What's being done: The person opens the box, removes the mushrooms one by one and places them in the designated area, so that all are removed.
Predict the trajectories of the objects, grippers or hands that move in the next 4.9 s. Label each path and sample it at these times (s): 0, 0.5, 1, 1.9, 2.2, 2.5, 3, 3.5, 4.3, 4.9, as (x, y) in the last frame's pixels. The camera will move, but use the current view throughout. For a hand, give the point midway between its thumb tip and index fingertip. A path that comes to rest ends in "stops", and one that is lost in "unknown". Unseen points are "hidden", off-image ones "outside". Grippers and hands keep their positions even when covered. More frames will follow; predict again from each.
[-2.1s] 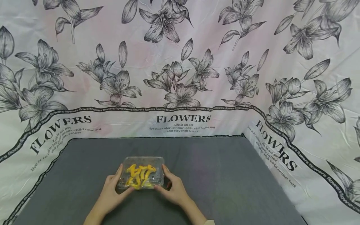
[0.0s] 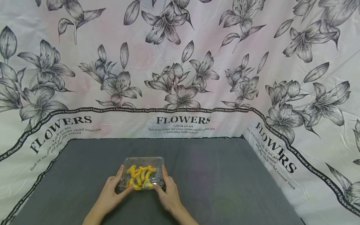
right hand: (162, 173) (164, 173) (164, 173) (163, 175) (164, 179) (165, 180) (165, 177) (165, 163) (166, 141) (167, 138)

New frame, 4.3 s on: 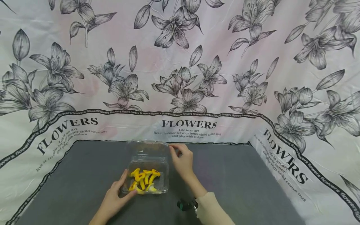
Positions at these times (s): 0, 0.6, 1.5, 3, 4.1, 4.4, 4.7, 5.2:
right hand: (172, 146) (172, 142) (170, 153) (162, 171) (161, 175) stops

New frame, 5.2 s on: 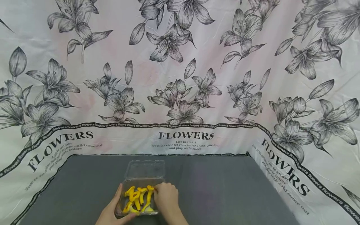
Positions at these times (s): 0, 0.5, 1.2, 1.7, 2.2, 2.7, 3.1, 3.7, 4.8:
yellow mushroom: (150, 193) (150, 191) (151, 186) (157, 181) (172, 172) (181, 173) (180, 178) (179, 181) (177, 183)
right hand: (157, 188) (158, 187) (159, 182) (164, 176) (178, 169) (188, 170) (186, 175) (186, 178) (188, 174)

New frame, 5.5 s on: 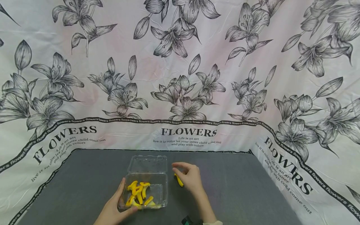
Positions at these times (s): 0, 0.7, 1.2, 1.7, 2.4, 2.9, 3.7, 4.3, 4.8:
yellow mushroom with pale stem: (151, 202) (151, 202) (151, 202) (151, 202) (151, 202) (150, 201) (154, 192) (159, 186) (168, 179)
right hand: (176, 166) (154, 186) (154, 191) (155, 195) (154, 198) (154, 197) (158, 187) (163, 181) (173, 174)

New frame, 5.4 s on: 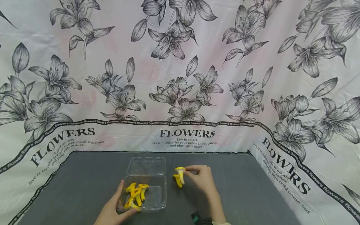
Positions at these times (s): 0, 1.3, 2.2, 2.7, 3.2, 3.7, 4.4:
yellow mushroom with pale stem: (181, 173) (190, 177) (187, 179) (187, 179) (187, 179) (187, 179) hidden
right hand: (186, 170) (195, 173) (193, 175) (192, 175) (193, 173) (192, 169) (181, 168)

